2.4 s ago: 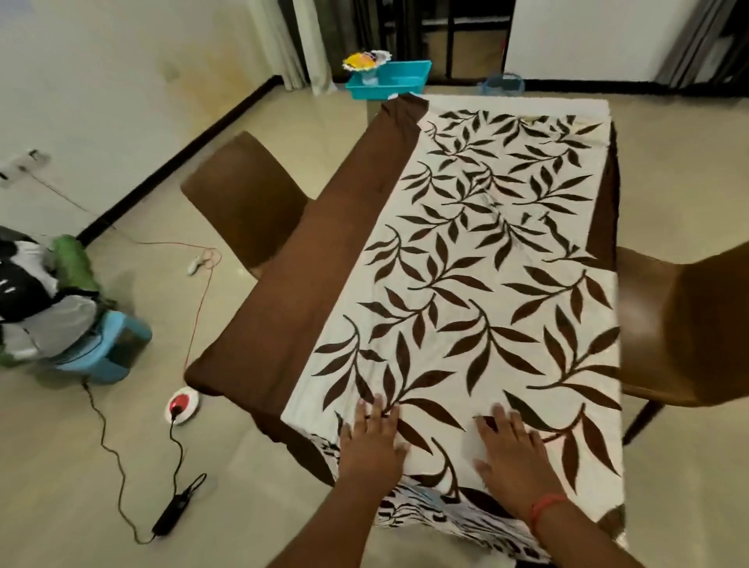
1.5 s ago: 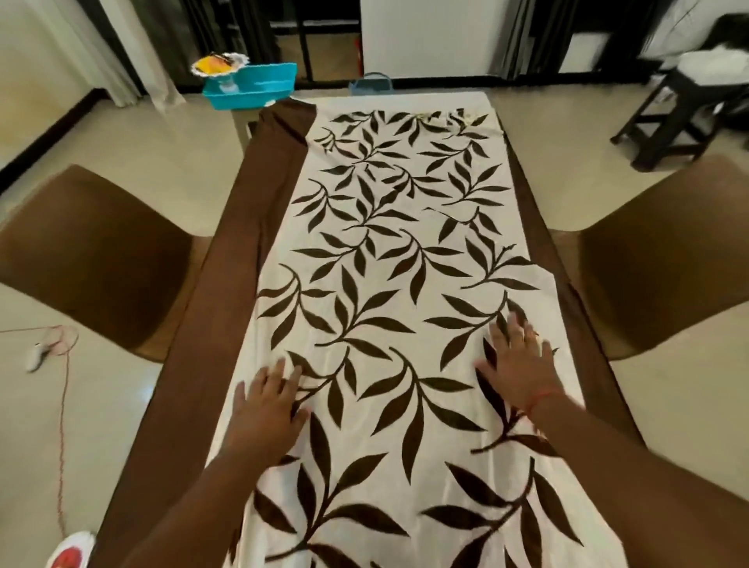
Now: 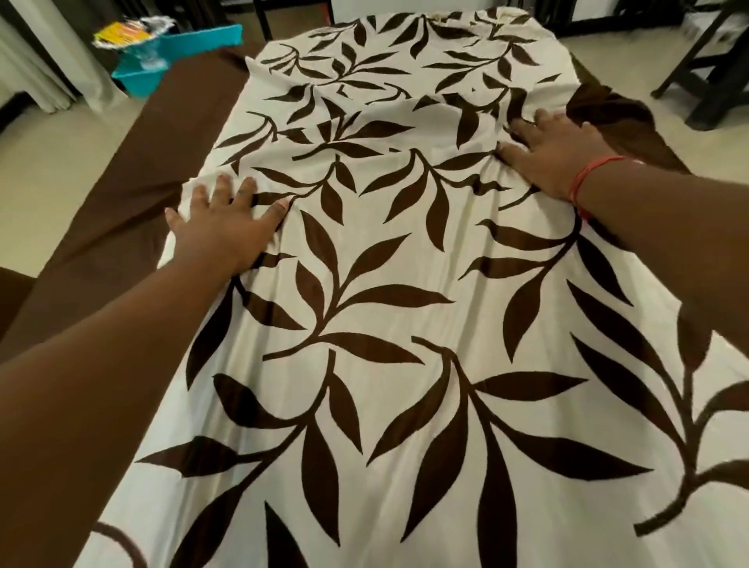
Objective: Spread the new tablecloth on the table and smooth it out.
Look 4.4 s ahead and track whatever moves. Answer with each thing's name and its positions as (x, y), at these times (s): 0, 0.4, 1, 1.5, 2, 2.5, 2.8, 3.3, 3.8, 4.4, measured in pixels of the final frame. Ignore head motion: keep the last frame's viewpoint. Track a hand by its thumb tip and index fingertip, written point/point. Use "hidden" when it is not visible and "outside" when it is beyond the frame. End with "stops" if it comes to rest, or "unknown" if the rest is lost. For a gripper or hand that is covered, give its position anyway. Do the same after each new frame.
brown and white leaf-print tablecloth: (374, 246) (370, 225) (351, 354) hidden hidden (428, 264) stops
left hand: (286, 203)/(251, 177) (265, 271)/(241, 214) outside unknown
right hand: (497, 144)/(514, 118) (554, 247)/(559, 204) outside unknown

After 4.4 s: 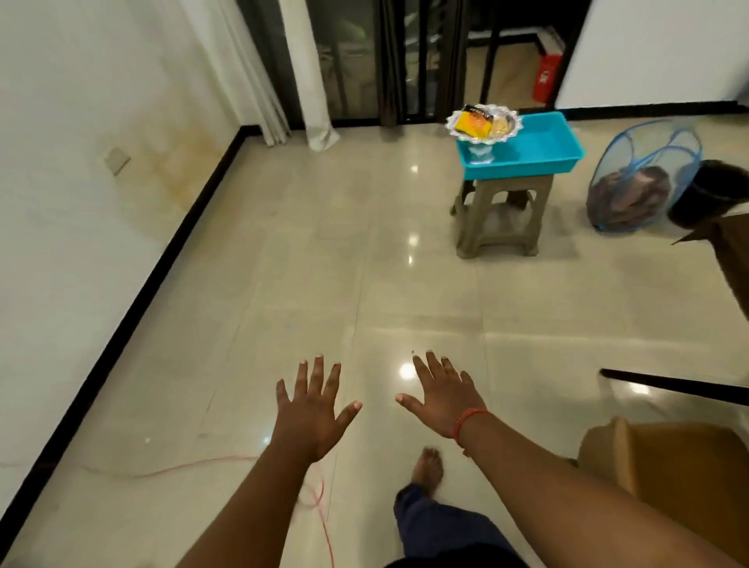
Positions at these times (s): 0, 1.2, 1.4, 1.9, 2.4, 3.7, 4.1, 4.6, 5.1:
brown and white leaf-print tablecloth: (730, 248) (730, 248) (730, 248) (730, 248) (730, 248) outside outside outside outside
left hand: (356, 401)/(334, 361) (620, 144)/(633, 130) (684, 125)/(694, 120) outside outside outside outside outside outside
right hand: (400, 393)/(418, 355) (642, 160)/(677, 171) (710, 148)/(746, 162) outside outside outside outside outside outside

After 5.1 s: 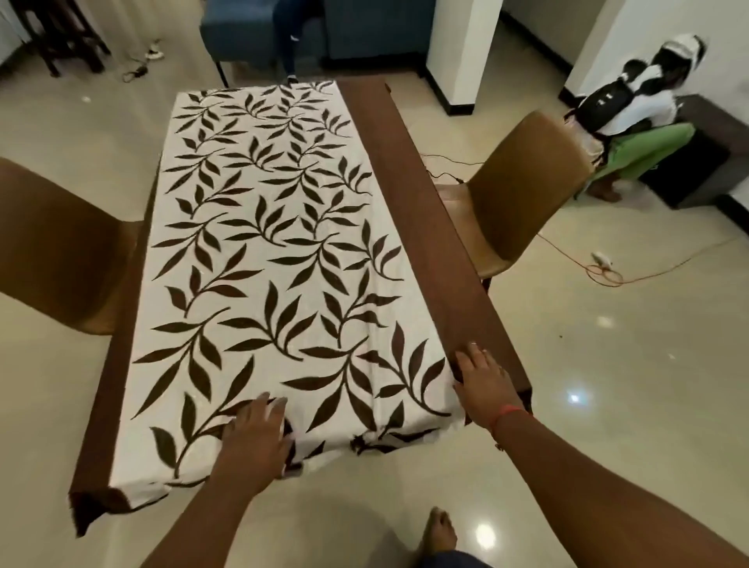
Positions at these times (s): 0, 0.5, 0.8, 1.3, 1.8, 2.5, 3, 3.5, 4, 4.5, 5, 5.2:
brown and white leaf-print tablecloth: (293, 258) (316, 248) (309, 245) (293, 204) (297, 197) (307, 190) (307, 192) (307, 193) (303, 194) (308, 231) (290, 253) (291, 261)
left hand: (285, 452)/(276, 415) (368, 423)/(340, 394) (334, 405)/(313, 394) (254, 245)/(238, 229) (229, 171)/(208, 162) (254, 166)/(235, 157) (281, 162)/(265, 152) (277, 170)/(262, 161) (234, 326)/(215, 325) (269, 445)/(245, 430) (208, 469)/(198, 432) (190, 480)/(180, 438)
right hand: (452, 380)/(459, 351) (479, 367)/(498, 382) (438, 323)/(443, 312) (357, 212)/(367, 198) (345, 152)/(358, 141) (363, 154)/(374, 145) (376, 157)/(389, 148) (380, 157)/(392, 148) (353, 291)/(361, 282) (379, 387)/(378, 371) (336, 432)/(345, 388) (332, 436)/(339, 394)

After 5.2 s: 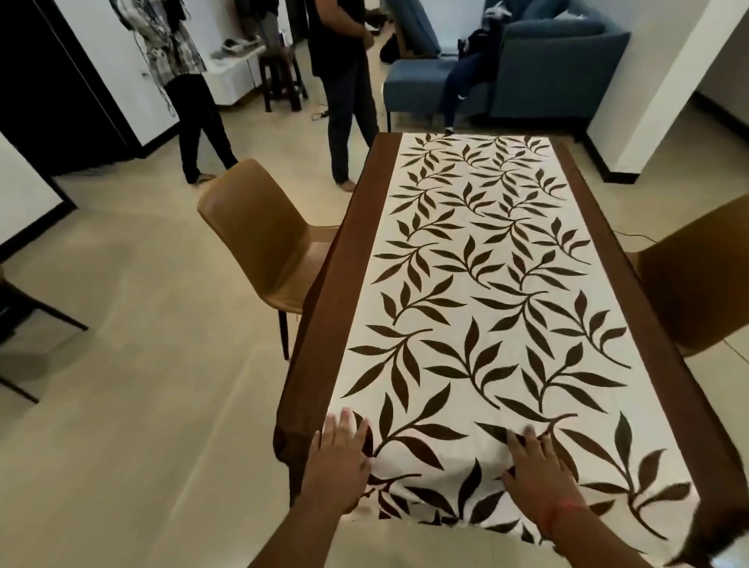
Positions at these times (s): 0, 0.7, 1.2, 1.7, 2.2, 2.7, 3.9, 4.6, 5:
brown and white leaf-print tablecloth: (486, 287) (502, 281) (526, 286) (532, 290) (473, 275) (447, 267) (293, 112) stops
left hand: (369, 454)/(365, 414) (443, 449)/(428, 414) (516, 465)/(495, 426) (465, 468)/(447, 432) (323, 432)/(316, 403) (306, 444)/(300, 411) (80, 294)/(84, 281) (126, 172)/(125, 164) (185, 130)/(192, 122)
right hand: (502, 467)/(510, 427) (581, 464)/(583, 431) (681, 496)/(662, 460) (613, 461)/(605, 434) (440, 434)/(442, 400) (397, 434)/(399, 408) (111, 293)/(127, 280) (149, 176)/(164, 172) (203, 140)/(219, 141)

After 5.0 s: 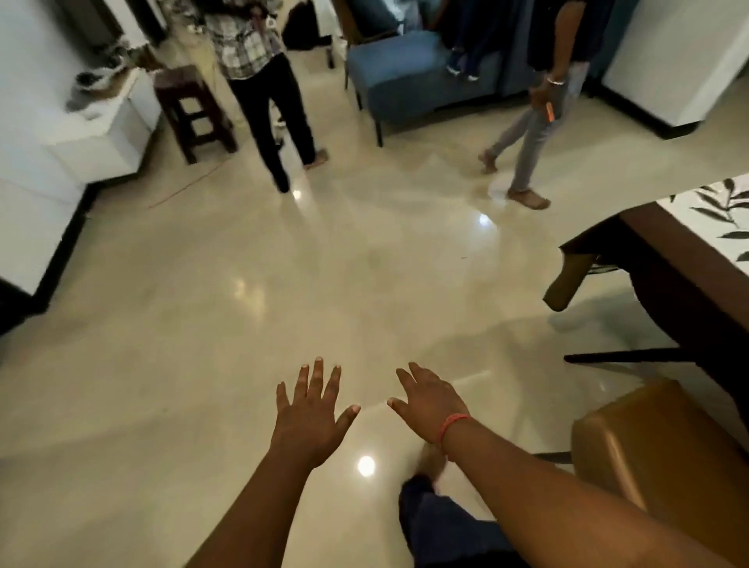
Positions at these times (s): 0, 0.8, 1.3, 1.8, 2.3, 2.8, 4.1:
brown and white leaf-print tablecloth: (685, 252) (685, 252) (685, 252) (685, 252) outside outside outside
left hand: (356, 402)/(336, 361) (458, 155)/(457, 146) (584, 109)/(592, 112) outside (721, 181)/(743, 200) (747, 175)/outside outside
right hand: (390, 396)/(400, 366) (479, 170)/(497, 165) (600, 138)/(628, 138) outside (698, 196)/(721, 212) (701, 196)/(722, 212) outside

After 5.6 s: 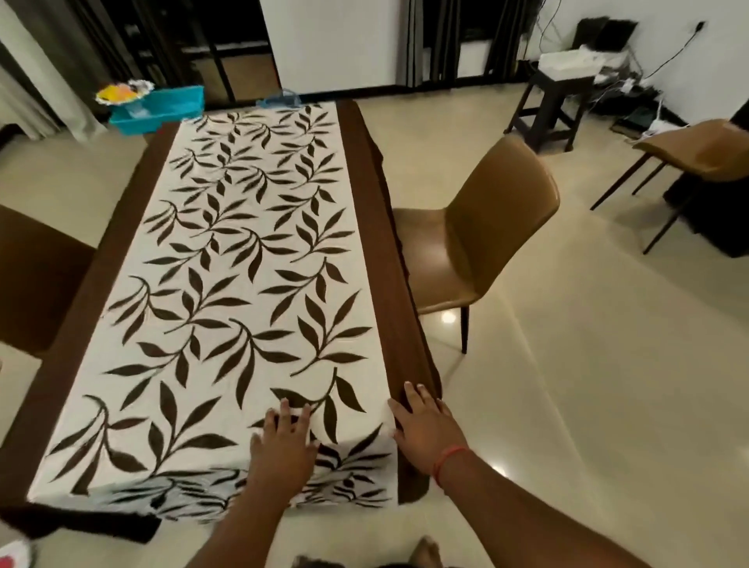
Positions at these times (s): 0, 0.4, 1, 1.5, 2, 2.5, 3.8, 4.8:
brown and white leaf-print tablecloth: (240, 258) (245, 272) (205, 267) (205, 267) (205, 267) (205, 267) (205, 267) (235, 115)
left hand: (318, 437)/(305, 402) (321, 440)/(307, 404) (483, 343)/(464, 316) (639, 208)/(623, 188) (601, 136)/(580, 131) (518, 92)/(496, 93) (319, 75)/(307, 85) (278, 109)/(283, 116)
right hand: (395, 424)/(391, 394) (442, 415)/(437, 386) (539, 361)/(542, 337) (641, 235)/(642, 220) (611, 152)/(609, 143) (528, 93)/(518, 89) (315, 77)/(301, 82) (214, 113)/(205, 124)

